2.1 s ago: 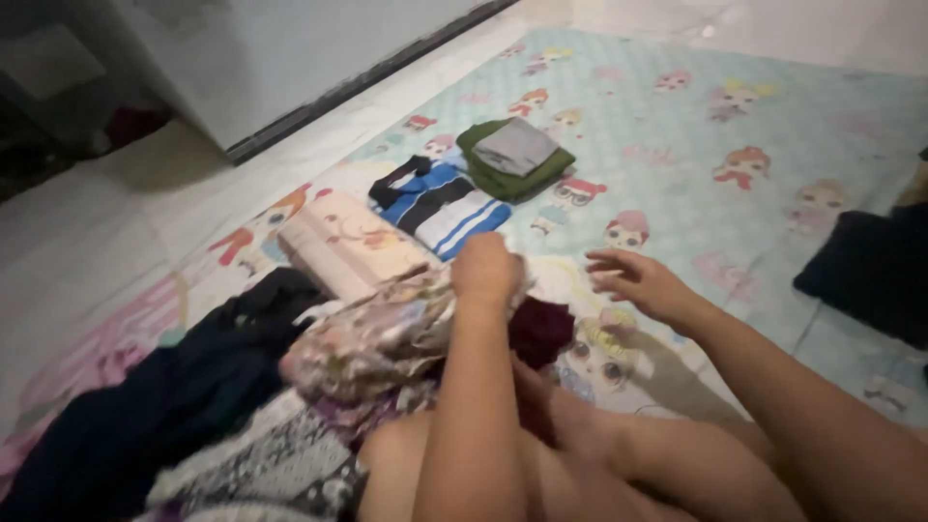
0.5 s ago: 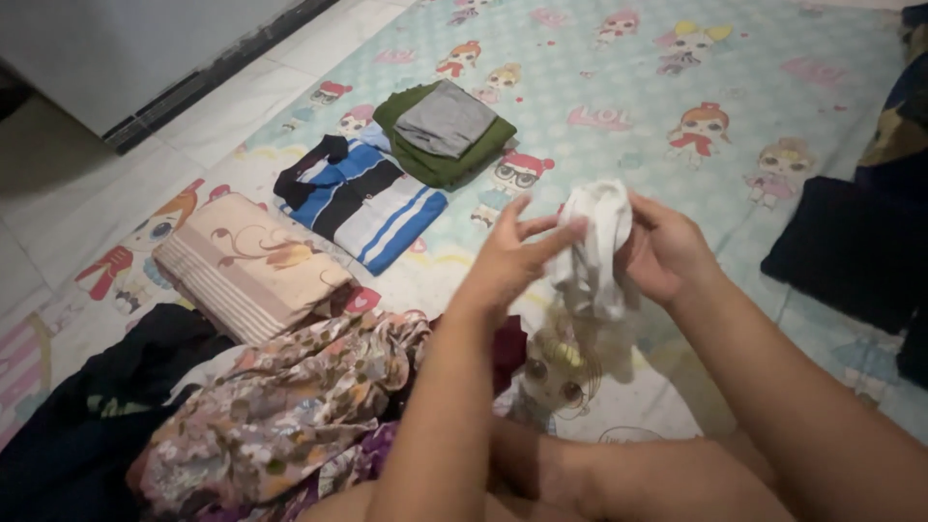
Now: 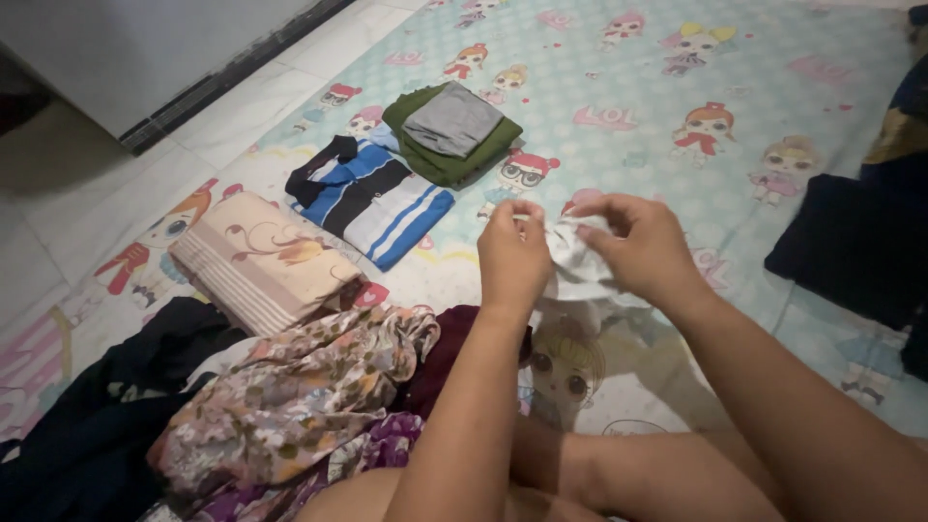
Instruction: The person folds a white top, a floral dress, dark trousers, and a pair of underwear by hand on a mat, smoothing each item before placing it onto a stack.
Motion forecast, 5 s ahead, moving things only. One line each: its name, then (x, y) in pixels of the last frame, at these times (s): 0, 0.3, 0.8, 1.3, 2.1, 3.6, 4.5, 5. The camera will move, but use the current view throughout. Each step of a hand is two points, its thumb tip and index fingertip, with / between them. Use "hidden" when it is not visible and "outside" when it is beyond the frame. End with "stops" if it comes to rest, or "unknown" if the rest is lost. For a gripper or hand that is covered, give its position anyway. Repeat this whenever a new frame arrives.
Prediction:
white camisole top: (577, 261) (611, 250) (580, 222) (562, 249) (589, 312) (648, 274) (728, 350) (679, 252)
left hand: (543, 209)/(536, 211) (584, 240)/(567, 225) (594, 237)/(589, 251) (469, 193)/(502, 189) (571, 276)/(543, 280) (495, 271)/(446, 273) (493, 438)/(444, 398) (500, 213)/(501, 177)
right hand: (582, 237)/(579, 213) (669, 166)/(661, 172) (584, 266)/(582, 255) (660, 176)/(600, 165) (620, 257)/(607, 253) (830, 261)/(767, 217) outside outside/(913, 162)

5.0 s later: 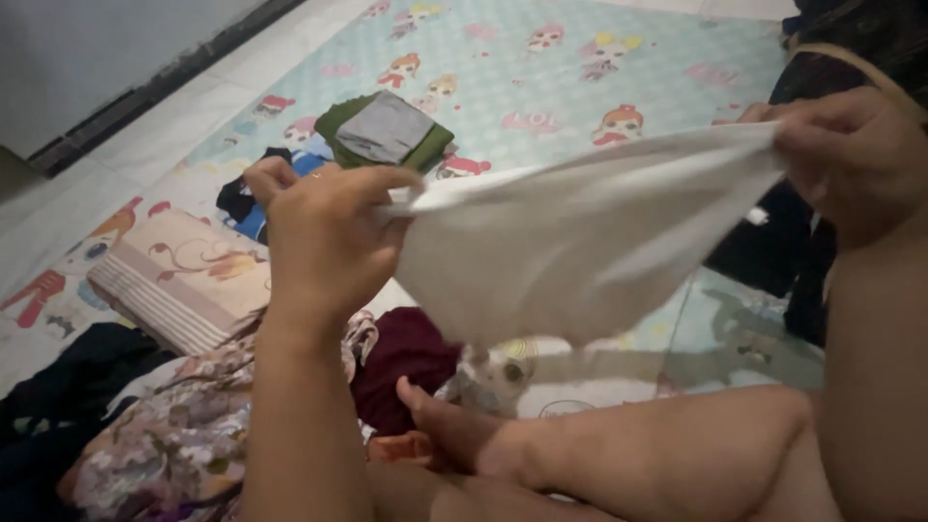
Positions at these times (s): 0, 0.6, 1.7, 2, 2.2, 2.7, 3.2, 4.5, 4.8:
white camisole top: (580, 244) (569, 250) (551, 301) (539, 268) (527, 268) (553, 278) (558, 304) (596, 275) (591, 281)
left hand: (414, 217)/(411, 184) (441, 248)/(401, 267) (436, 359)/(420, 351) (466, 269)/(429, 233) (498, 356)/(495, 295) (456, 256)/(453, 265) (471, 312)/(474, 307) (509, 293)/(509, 289) (513, 304)/(514, 301)
right hand: (786, 134)/(762, 157) (749, 150)/(732, 158) (694, 279)/(700, 278) (600, 234)/(610, 196) (593, 336)/(566, 281) (629, 222)/(630, 229) (639, 288)/(636, 280) (679, 248)/(671, 246) (669, 237)/(659, 237)

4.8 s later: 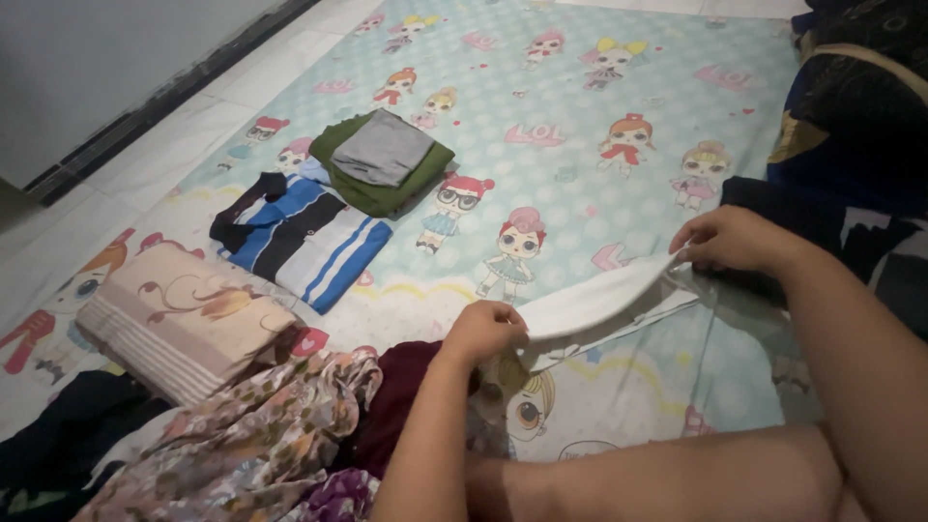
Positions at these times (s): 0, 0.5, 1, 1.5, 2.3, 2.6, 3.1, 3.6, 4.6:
white camisole top: (602, 307) (588, 316) (545, 328) (519, 233) (474, 201) (446, 222) (393, 251) (416, 257) (416, 257)
pink floral dress: (246, 442) (246, 442) (246, 442) (246, 442) (246, 442) (246, 442) (246, 442) (206, 514) (654, 362)
left hand: (520, 335)/(521, 332) (513, 317)/(511, 322) (520, 316)/(510, 324) (411, 248)/(418, 261) (339, 241)/(350, 243) (341, 250)/(354, 252) (295, 254)/(308, 252) (346, 377)/(330, 374) (492, 373)/(470, 352)
right hand: (684, 258)/(673, 257) (636, 284)/(658, 269) (564, 312)/(587, 307) (532, 211)/(536, 211) (436, 211)/(447, 199) (416, 246)/(421, 225) (378, 301)/(392, 272) (448, 386)/(441, 370) (802, 89)/(768, 79)

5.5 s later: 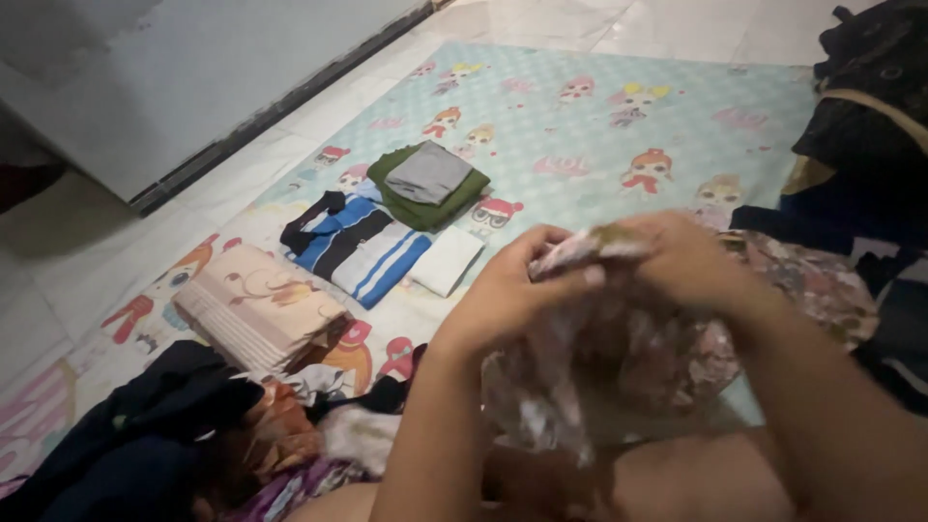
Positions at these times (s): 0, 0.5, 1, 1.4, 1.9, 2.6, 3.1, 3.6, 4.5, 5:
pink floral dress: (638, 334) (589, 321) (623, 384) (629, 393) (613, 368) (629, 372) (609, 340) (607, 349) (622, 373) (614, 356)
left hand: (579, 281)/(575, 260) (424, 268)/(421, 285) (549, 345)/(529, 328) (546, 338)/(543, 330) (524, 278)/(531, 295) (794, 442)/(784, 447) (452, 238)/(472, 246) (494, 235)/(523, 242) (592, 332)/(579, 319) (559, 256)/(555, 288)
right hand: (616, 272)/(588, 244) (695, 276)/(661, 259) (592, 356)/(591, 338) (587, 351)/(578, 352) (584, 310)/(589, 316) (533, 343)/(515, 341) (470, 369)/(425, 398) (538, 340)/(527, 324) (610, 282)/(606, 279) (599, 289)/(579, 258)

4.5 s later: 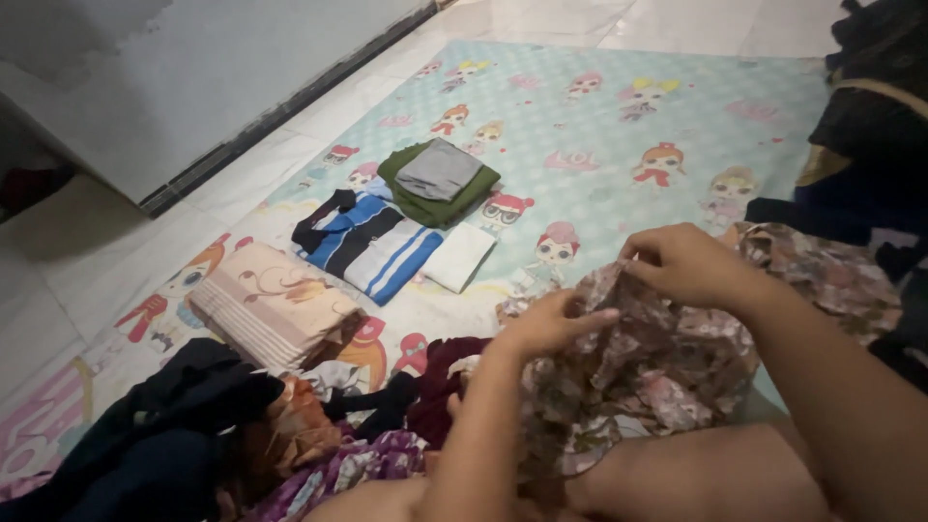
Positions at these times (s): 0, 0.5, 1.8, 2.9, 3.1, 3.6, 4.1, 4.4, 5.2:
pink floral dress: (645, 362) (637, 350) (631, 367) (683, 385) (671, 326) (662, 343) (565, 320) (604, 332) (662, 323)
left hand: (609, 322)/(594, 309) (574, 245)/(570, 278) (527, 248)/(531, 232) (892, 503)/(927, 493) (760, 363)/(786, 367) (632, 240)/(652, 251) (324, 214)/(365, 192) (435, 205)/(468, 143) (452, 231)/(390, 216)
right hand: (627, 270)/(623, 267) (615, 278)/(594, 247) (595, 287)/(569, 279) (653, 290)/(612, 271) (636, 296)/(610, 288) (622, 228)/(605, 224) (845, 114)/(831, 111) (487, 359)/(533, 291) (732, 202)/(732, 186)

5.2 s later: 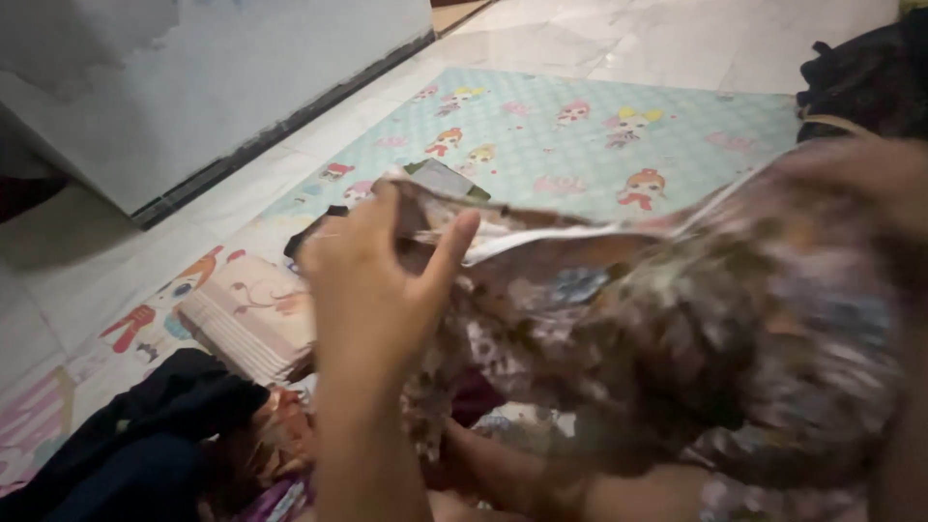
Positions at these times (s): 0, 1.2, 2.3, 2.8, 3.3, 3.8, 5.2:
pink floral dress: (652, 326) (615, 389) (616, 397) (601, 378) (608, 337) (580, 329) (554, 309)
left hand: (462, 229)/(404, 216) (599, 368)/(580, 372) (625, 354)/(610, 364) (509, 339)/(459, 317) (446, 289)/(453, 269) (443, 248)/(446, 226) (386, 303)/(406, 279)
right hand: (720, 218)/(720, 205) (585, 341)/(589, 335) (600, 299)/(602, 296) (643, 320)/(661, 318) (710, 233)/(721, 238) (636, 318)/(618, 290) (748, 252)/(709, 261)

